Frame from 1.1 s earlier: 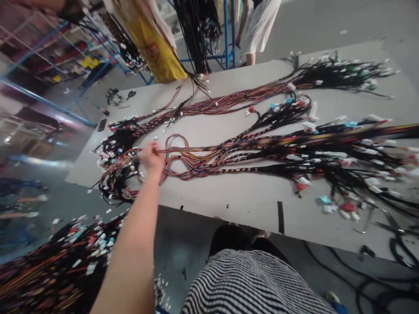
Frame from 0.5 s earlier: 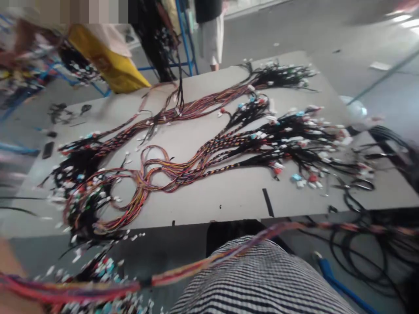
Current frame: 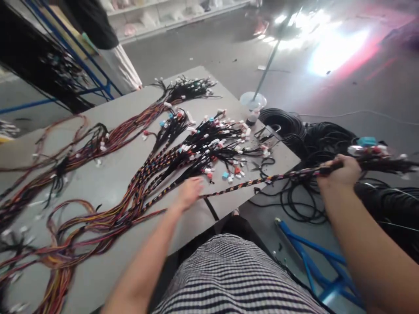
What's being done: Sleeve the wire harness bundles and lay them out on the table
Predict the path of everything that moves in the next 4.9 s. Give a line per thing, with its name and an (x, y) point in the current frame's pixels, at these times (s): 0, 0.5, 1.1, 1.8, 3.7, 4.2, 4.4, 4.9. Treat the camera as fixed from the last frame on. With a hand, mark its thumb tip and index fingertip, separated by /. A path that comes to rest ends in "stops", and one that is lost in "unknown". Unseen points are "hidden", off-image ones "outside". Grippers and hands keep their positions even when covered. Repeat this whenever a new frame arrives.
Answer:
multicolored wire harness with connectors: (219, 193) (256, 136) (251, 143) (252, 142) (255, 138) (253, 141) (253, 140) (255, 142)
long black sleeve tubing: (265, 202) (265, 202) (294, 162) (284, 177) hidden (310, 70) (286, 120) (287, 120)
left hand: (217, 185)/(218, 186) (258, 137)/(254, 144) (261, 137)/(259, 142) (261, 136)/(260, 141) (260, 131)/(259, 141) (259, 132)/(259, 142) (257, 130)/(260, 142) (262, 135)/(259, 146)
right hand: (335, 157)/(338, 162) (341, 97)/(343, 96) (258, 150)/(260, 152) (259, 173)/(256, 175) unknown

